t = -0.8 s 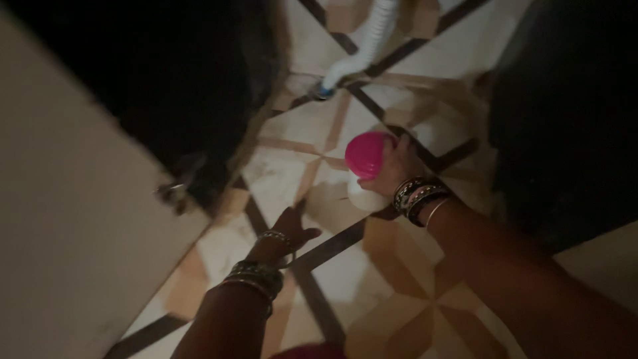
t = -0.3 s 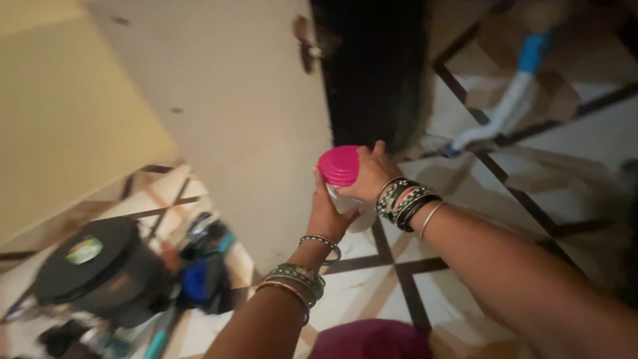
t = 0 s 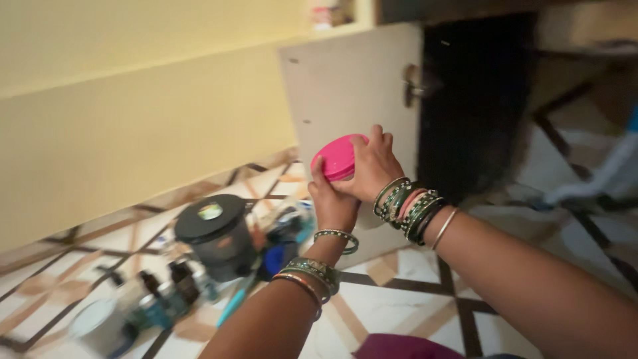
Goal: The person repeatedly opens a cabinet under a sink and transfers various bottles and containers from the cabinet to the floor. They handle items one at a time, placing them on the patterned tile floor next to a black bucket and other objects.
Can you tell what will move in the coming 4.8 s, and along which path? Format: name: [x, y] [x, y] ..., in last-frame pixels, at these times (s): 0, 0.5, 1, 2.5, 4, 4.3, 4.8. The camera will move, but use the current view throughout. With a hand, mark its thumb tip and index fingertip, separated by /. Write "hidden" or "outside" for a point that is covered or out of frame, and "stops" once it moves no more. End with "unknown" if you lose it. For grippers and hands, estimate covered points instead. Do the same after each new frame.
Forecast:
white plastic jar with pink lid: [346, 177] hidden outside [38, 348] hidden hidden hidden
magenta cloth: [404, 349] hidden hidden hidden outside [434, 358] [409, 216]
left hand: [366, 187]/[317, 158] [245, 152]/[195, 117] [146, 210]/[91, 192] [59, 346]/outside [339, 296]/[348, 285] [360, 295]/[372, 278] [398, 228]/[395, 201]
right hand: [333, 182]/[355, 138] [232, 158]/[250, 111] [124, 220]/[146, 181] [187, 304]/[186, 286] outside/[424, 344] [445, 323]/[444, 321] [418, 203]/[427, 196]

